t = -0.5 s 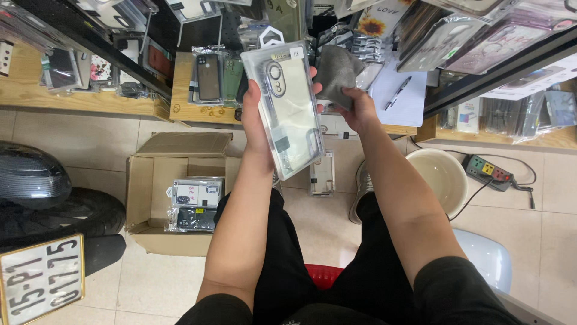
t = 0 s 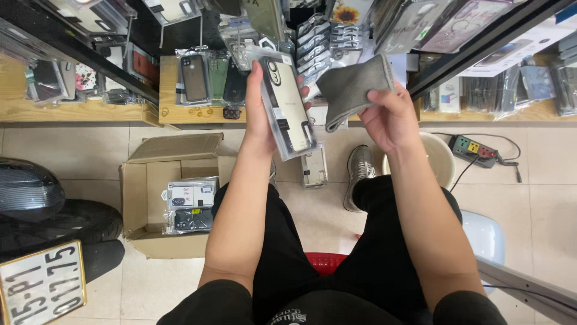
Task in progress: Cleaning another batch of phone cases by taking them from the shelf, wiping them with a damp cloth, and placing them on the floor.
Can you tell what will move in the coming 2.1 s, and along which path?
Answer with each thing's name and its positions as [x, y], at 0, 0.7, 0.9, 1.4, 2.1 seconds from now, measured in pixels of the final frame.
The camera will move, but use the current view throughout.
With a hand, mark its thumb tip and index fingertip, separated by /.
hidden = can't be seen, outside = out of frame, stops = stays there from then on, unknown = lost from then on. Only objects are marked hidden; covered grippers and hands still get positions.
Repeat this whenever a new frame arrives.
clear phone case in plastic box: [288, 105] [332, 160] [335, 160] [318, 150] [322, 120]
gray folded cloth: [352, 88] [342, 90] [350, 97] [330, 90] [369, 104]
left hand: [258, 66]/[294, 74] [319, 97]/[343, 98] [323, 96]/[350, 98] [307, 95]/[328, 87] [311, 89]/[334, 96]
right hand: [367, 98]/[366, 81] [341, 131]/[349, 122] [348, 136]/[348, 111] [341, 145]/[328, 122] [397, 97]/[381, 98]

